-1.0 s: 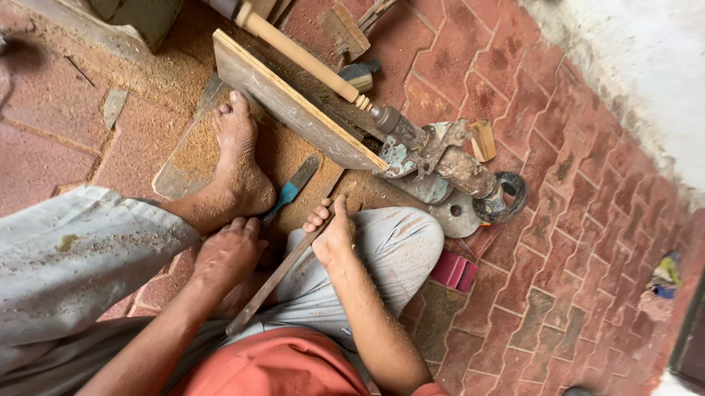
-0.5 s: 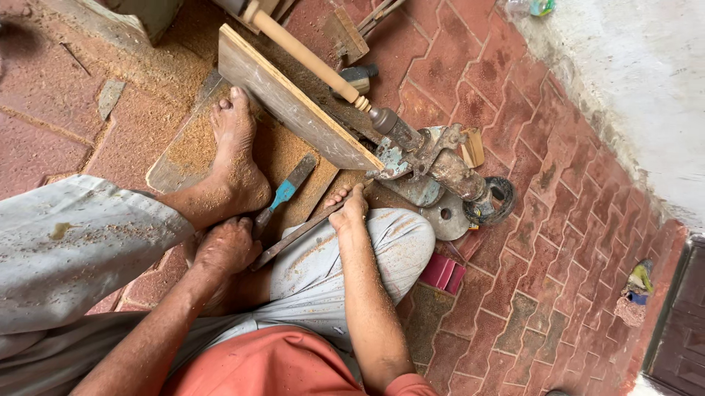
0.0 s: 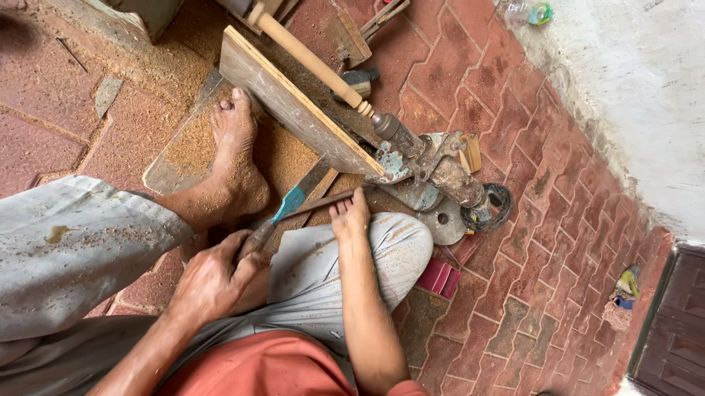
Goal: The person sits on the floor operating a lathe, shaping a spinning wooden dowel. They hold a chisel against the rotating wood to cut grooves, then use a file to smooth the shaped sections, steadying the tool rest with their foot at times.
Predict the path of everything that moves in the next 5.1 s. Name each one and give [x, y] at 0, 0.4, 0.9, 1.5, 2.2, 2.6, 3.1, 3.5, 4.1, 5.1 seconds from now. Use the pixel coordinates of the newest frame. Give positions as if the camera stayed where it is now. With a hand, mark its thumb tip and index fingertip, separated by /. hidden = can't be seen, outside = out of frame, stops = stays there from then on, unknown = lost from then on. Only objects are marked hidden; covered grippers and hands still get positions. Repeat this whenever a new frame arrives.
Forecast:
chisel with blue-painted blade: [286, 207] [296, 182] [314, 183] [347, 162] [348, 152] [348, 153] [348, 151] [348, 152] [346, 153] [334, 173]
long flat metal file: [317, 205] [312, 169] stops
left hand: [255, 256]/[246, 231] [271, 235]/[258, 201] [300, 240]/[296, 208] [362, 195]/[358, 171] [362, 177]/[360, 161] [366, 176]/[360, 168] [363, 178]/[362, 165] [366, 177]/[367, 168] [363, 179]/[364, 180] [330, 220]/[333, 190]
right hand: [362, 188]/[350, 189] [341, 153]/[322, 141] [357, 134]/[331, 127] [366, 114]/[337, 111] [369, 108]/[337, 103] [369, 107]/[335, 104] [369, 106]/[337, 104] [369, 107]/[338, 104] [367, 109]/[336, 106] [366, 122]/[338, 118]

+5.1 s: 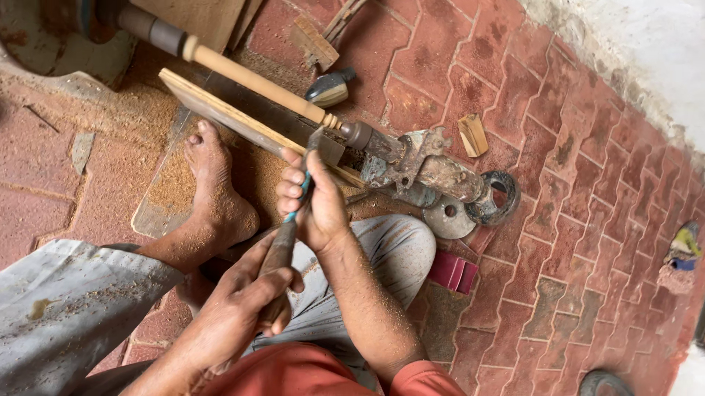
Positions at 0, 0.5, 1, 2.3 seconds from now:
chisel with blue-painted blade: [292, 215] [287, 231] [291, 242] [282, 272]
left hand: [281, 277]/[290, 234] [279, 284]/[281, 286] [286, 289]/[293, 286] [279, 326]/[273, 321]
right hand: [320, 152]/[289, 152] [300, 184]/[291, 186] [301, 192]/[296, 195] [291, 247]/[286, 247]

